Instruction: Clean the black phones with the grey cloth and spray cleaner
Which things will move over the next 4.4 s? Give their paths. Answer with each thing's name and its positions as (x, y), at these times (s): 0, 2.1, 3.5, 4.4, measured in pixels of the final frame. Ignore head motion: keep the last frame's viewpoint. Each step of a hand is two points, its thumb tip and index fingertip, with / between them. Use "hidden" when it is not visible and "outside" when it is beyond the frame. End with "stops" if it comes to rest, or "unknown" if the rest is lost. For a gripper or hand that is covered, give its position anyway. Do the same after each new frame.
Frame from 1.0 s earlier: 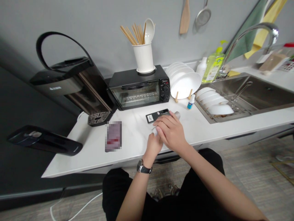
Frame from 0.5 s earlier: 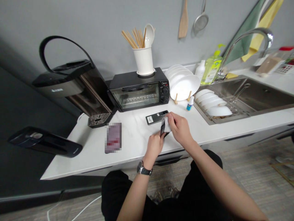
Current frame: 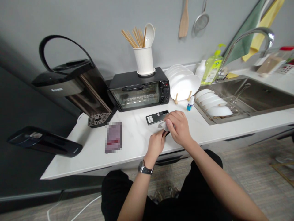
grey cleaning cloth: (163, 125) (177, 117) (176, 118) (178, 116)
right hand: (167, 120)/(164, 124) (155, 130)/(151, 131) (156, 129)/(157, 131) (158, 126)/(159, 130)

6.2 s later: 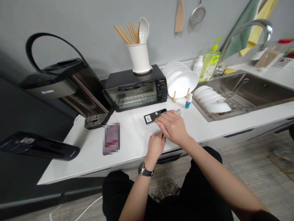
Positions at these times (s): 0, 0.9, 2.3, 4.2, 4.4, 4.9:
black phone with round rear cameras: (163, 135) hidden (166, 131) (178, 124) (170, 131) (168, 133)
grey cleaning cloth: (178, 112) (173, 113) (169, 120) (174, 125) (177, 119) (171, 123)
left hand: (163, 135)/(165, 138) (162, 135)/(165, 137) (164, 134)/(167, 135) (162, 137)/(166, 137) (166, 135)/(170, 132) (165, 135)/(169, 133)
right hand: (156, 122)/(156, 126) (151, 125)/(149, 124) (161, 119)/(161, 116) (160, 134)/(155, 131) (177, 118)/(171, 118) (172, 124)/(167, 122)

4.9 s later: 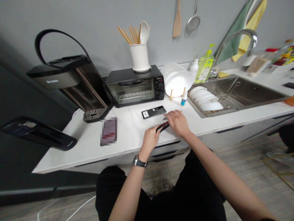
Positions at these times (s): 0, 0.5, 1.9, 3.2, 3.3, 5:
black phone with round rear cameras: (163, 126) (174, 119) hidden (172, 118) (173, 117) (162, 127)
left hand: (159, 128)/(164, 127) (156, 132)/(160, 132) unknown
right hand: (167, 117)/(162, 116) (155, 128)/(150, 125) (151, 127)/(150, 128) (149, 129)/(148, 128) (157, 122)/(156, 123) (161, 115)/(159, 118)

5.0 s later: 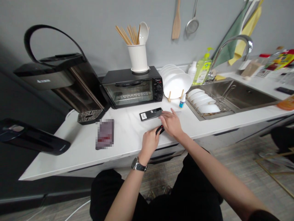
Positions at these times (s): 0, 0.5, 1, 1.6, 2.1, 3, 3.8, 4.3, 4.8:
black phone with round rear cameras: (160, 130) (162, 128) (172, 119) (171, 121) (158, 131) (174, 118) (163, 129) (173, 120) (170, 122)
grey cleaning cloth: hidden (167, 119) (168, 121) (166, 122) (172, 113) (156, 133) (171, 119) (169, 122) (164, 124)
left hand: (158, 131)/(161, 129) (159, 129)/(162, 129) (156, 134)/(158, 135) (155, 135)/(158, 137) (158, 131)/(160, 131) (155, 134)/(158, 135) (159, 132)/(164, 128) (155, 133)/(158, 134) (154, 132)/(157, 135)
right hand: (160, 118)/(157, 121) (164, 113)/(164, 117) (151, 128)/(149, 126) (148, 132)/(145, 130) (159, 122)/(154, 123) (156, 127)/(153, 126) (170, 116)/(166, 117) (152, 130)/(148, 125) (145, 133)/(140, 129)

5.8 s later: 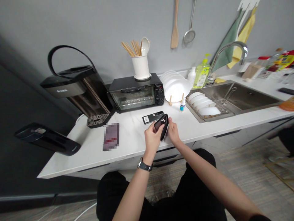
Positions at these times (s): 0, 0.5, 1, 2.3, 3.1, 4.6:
black phone with round rear cameras: (162, 125) hidden hidden hidden (158, 130) hidden
grey cleaning cloth: (168, 130) (174, 117) (172, 113) (171, 113) hidden hidden
left hand: (163, 125)/(162, 123) (161, 129)/(165, 130) (160, 129)/(162, 132) (160, 128)/(161, 131) (158, 126)/(158, 130) unknown
right hand: (170, 117)/(168, 130) (149, 125)/(147, 127) (149, 123)/(150, 125) (147, 121)/(149, 124) (152, 116)/(154, 120) (142, 128)/(141, 120)

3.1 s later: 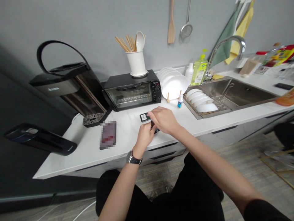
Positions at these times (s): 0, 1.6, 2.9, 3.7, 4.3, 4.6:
black phone with round rear cameras: (155, 128) hidden (156, 131) (155, 135) (155, 133) (154, 136)
right hand: (148, 114)/(150, 118) (138, 126)/(137, 118) (136, 124)/(140, 119) (132, 128)/(141, 123) (137, 121)/(147, 122) (131, 124)/(143, 124)

